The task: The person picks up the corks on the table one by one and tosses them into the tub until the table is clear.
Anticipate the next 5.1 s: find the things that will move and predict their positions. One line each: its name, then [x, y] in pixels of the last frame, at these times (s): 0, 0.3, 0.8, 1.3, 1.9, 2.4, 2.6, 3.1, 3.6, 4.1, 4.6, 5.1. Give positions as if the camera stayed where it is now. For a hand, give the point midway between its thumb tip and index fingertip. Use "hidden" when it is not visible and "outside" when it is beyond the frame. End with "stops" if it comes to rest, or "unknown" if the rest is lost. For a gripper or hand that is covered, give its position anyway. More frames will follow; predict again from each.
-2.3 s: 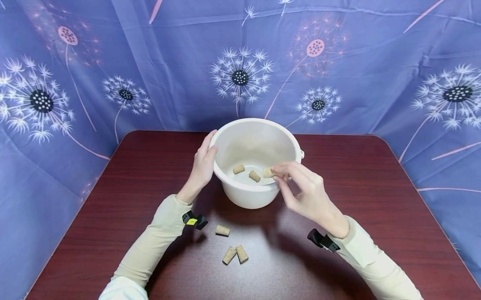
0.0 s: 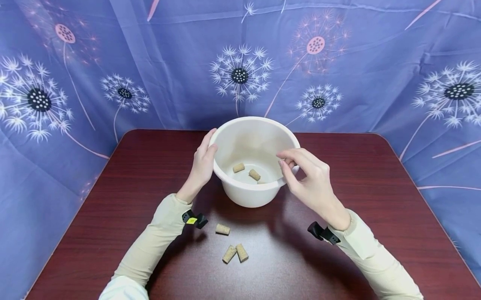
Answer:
right hand: [282, 159] [283, 165] [286, 180] [283, 193] [273, 213] [264, 221] [259, 226] [253, 236] [251, 242] [246, 251] [246, 254] [246, 257]

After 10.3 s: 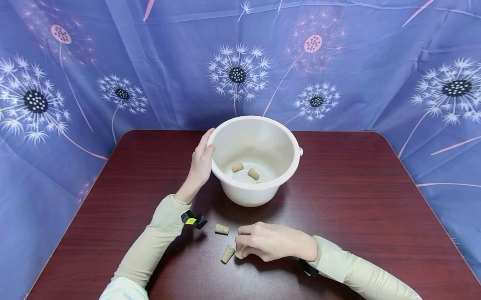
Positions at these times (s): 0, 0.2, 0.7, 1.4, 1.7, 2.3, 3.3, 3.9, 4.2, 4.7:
tan cork: [240, 252] [240, 252] [240, 250] [241, 250] [241, 250] [241, 250] [242, 246] [244, 244] stops
right hand: [243, 256] [243, 255] [244, 253] [244, 253] [244, 254] [244, 253] [245, 249] [246, 247] stops

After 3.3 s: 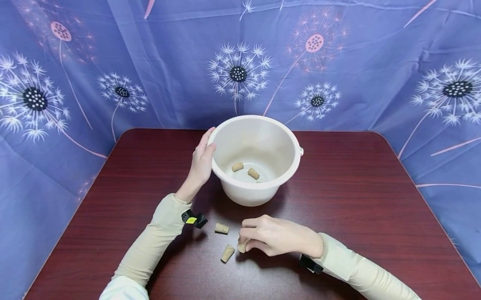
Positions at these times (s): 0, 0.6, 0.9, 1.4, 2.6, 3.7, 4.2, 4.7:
tan cork: [243, 246] [244, 243] [245, 241] [245, 240] [246, 236] [247, 231] [248, 229] [249, 227]
right hand: [246, 249] [247, 246] [248, 245] [248, 245] [249, 239] [250, 234] [252, 231] [253, 231]

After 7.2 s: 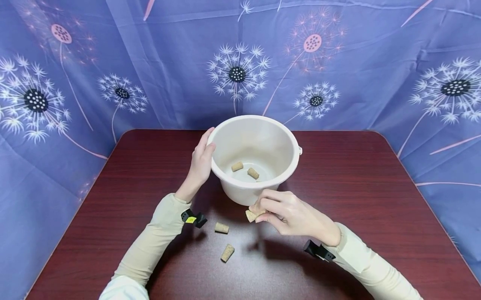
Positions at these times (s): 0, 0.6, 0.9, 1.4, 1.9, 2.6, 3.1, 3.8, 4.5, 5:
tan cork: [253, 215] [254, 212] [256, 210] [256, 209] [257, 207] [258, 205] [259, 204] [261, 201] [262, 197] [262, 193]
right hand: [258, 220] [260, 218] [259, 215] [261, 213] [262, 211] [263, 208] [263, 207] [264, 205] [265, 201] [266, 198]

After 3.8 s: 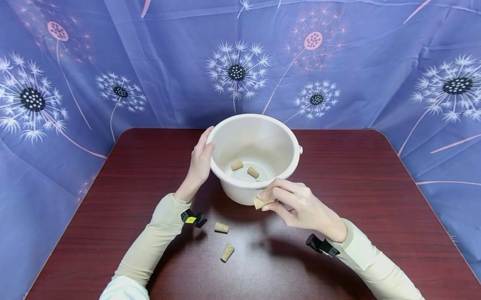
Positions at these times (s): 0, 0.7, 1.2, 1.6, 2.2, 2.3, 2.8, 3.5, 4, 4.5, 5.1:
tan cork: [261, 202] [262, 198] [262, 193] [261, 189] [262, 186] [262, 186] [261, 182] [262, 177] [263, 172] [263, 168] [262, 165]
right hand: [264, 205] [265, 202] [266, 198] [266, 193] [266, 191] [266, 190] [266, 187] [267, 180] [268, 176] [267, 172] [266, 168]

